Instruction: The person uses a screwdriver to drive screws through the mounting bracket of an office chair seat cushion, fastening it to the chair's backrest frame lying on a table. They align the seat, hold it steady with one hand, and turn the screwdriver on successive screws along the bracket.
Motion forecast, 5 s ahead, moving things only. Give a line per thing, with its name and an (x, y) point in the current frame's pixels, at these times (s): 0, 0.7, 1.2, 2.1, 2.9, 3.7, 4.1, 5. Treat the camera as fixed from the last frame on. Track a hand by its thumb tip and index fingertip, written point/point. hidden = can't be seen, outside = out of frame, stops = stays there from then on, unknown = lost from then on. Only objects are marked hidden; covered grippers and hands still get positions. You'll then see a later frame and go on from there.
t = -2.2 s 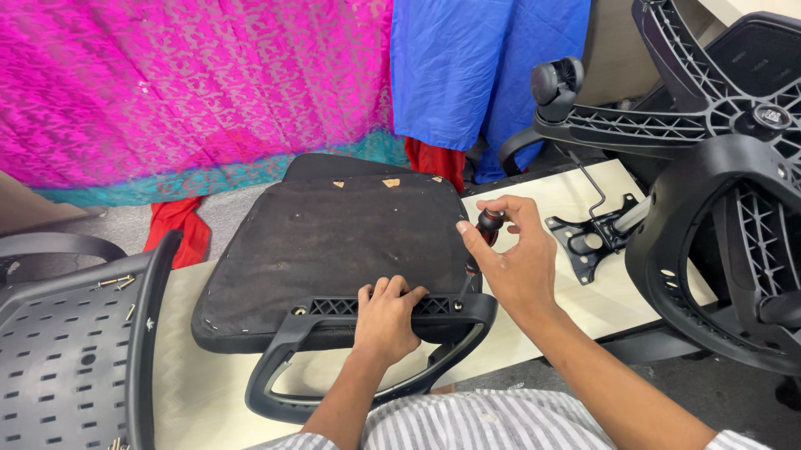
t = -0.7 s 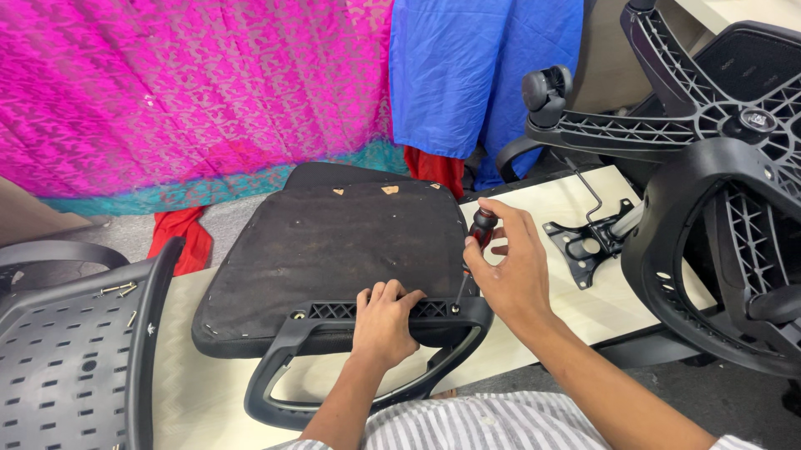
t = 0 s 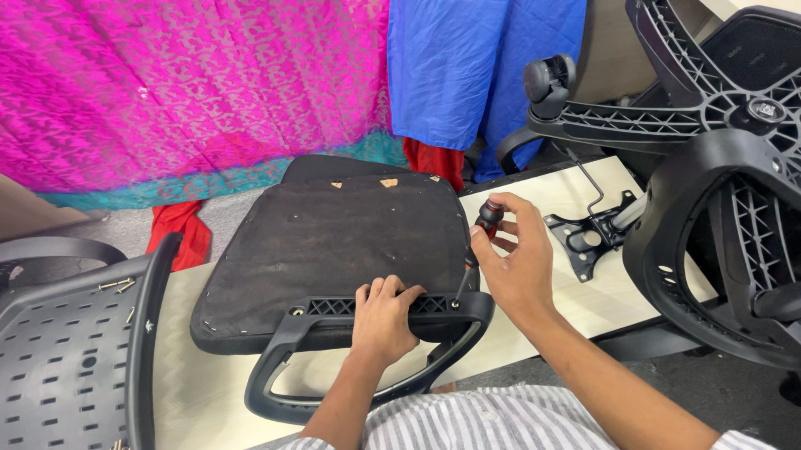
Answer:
right hand: (475, 232)/(491, 200) (477, 231)/(487, 216) (470, 242)/(471, 230) (469, 258)/(467, 242) (473, 258)/(472, 249) (470, 266)/(470, 243) (465, 258)/(474, 236) (448, 265)/(460, 237)

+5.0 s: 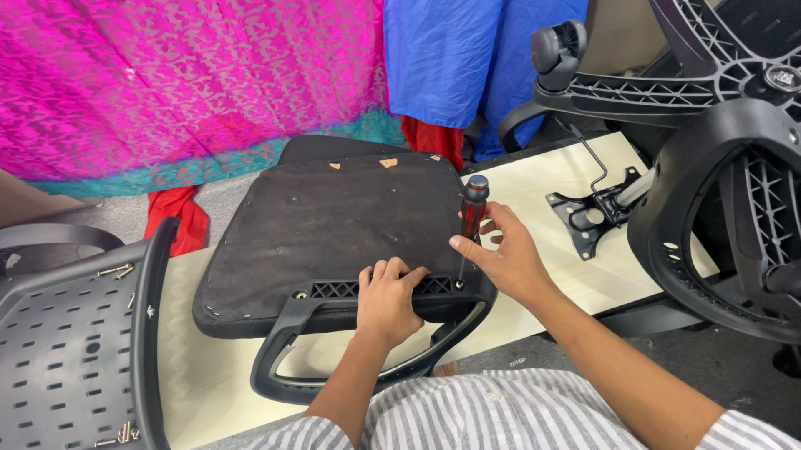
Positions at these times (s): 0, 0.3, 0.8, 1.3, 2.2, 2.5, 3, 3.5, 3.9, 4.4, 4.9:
red and black screwdriver: (471, 222) (468, 219) (479, 223) (479, 220) (480, 220) (479, 222) (487, 221) (491, 225) (463, 228) (463, 226) (469, 220)
left hand: (414, 315)/(426, 273) (413, 316)/(427, 274) (414, 318)/(426, 275) (411, 318)/(424, 273) (408, 316)/(424, 272) (409, 318)/(424, 273) (407, 318)/(424, 273) (406, 317)/(423, 274) (417, 321)/(425, 275) (462, 299)/(457, 284) (463, 290)/(454, 287)
right hand: (452, 244)/(464, 215) (462, 243)/(474, 202) (457, 246)/(470, 216) (469, 245)/(476, 214) (461, 243)/(470, 220) (468, 244)/(464, 222) (468, 242)/(476, 209) (470, 237)/(476, 225) (452, 247)/(459, 215) (452, 246)/(455, 229) (467, 234)/(460, 212)

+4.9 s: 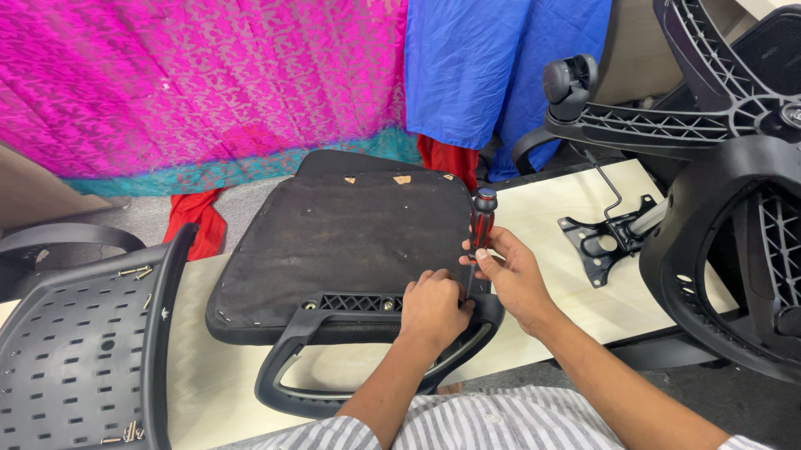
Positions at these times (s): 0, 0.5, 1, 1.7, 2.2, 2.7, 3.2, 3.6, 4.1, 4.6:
left hand: (469, 308)/(460, 304) (470, 312)/(453, 301) (476, 316)/(459, 302) (468, 315)/(454, 302) (469, 315)/(456, 286) (469, 314)/(460, 295) stops
right hand: (476, 253)/(470, 231) (471, 252)/(475, 232) (459, 254)/(467, 235) (472, 250)/(463, 234) (455, 265)/(457, 242) (459, 260)/(464, 241) (470, 258)/(484, 231) (469, 254)/(477, 236) (471, 261)/(474, 236) (462, 257)/(472, 234)

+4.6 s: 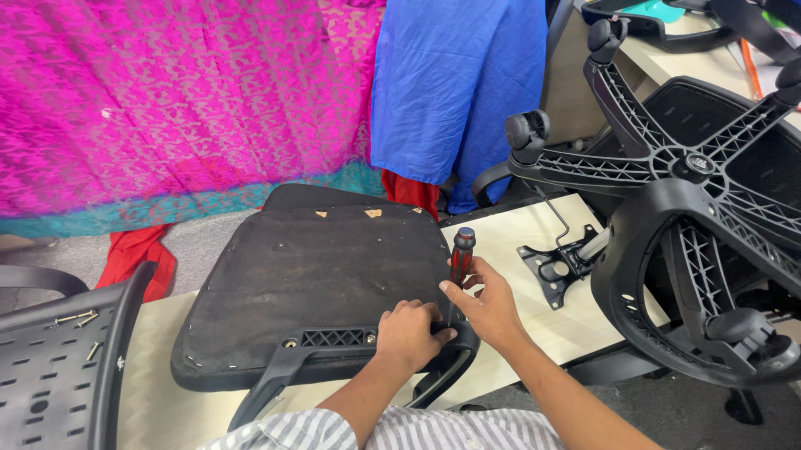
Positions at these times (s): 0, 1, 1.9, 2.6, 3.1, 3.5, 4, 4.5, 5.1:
red and black screwdriver: (458, 271) (462, 263) (462, 264) (464, 265) (457, 265) (462, 268) (437, 280) (450, 276) (467, 266)
right hand: (443, 288)/(450, 265) (454, 282)/(458, 255) (453, 285)/(460, 259) (446, 284)/(455, 257) (450, 286)/(458, 254) (448, 282)/(451, 264) (425, 294)/(433, 272) (435, 284)/(437, 267) (459, 279)/(464, 257)

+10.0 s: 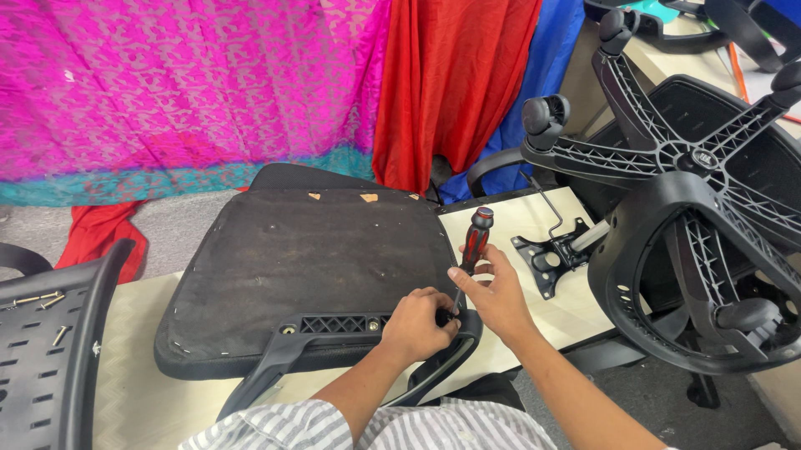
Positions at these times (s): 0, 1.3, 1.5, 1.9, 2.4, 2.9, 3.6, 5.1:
red and black screwdriver: (471, 256) (482, 258) (476, 258) (474, 254) (467, 254) (464, 261) (458, 257) (453, 257)
left hand: (453, 328)/(450, 315) (458, 320)/(441, 319) (461, 314)/(440, 309) (469, 316)/(442, 310) (454, 324)/(448, 314) (462, 318)/(440, 313) (455, 324)/(447, 317) (450, 327)/(446, 324)

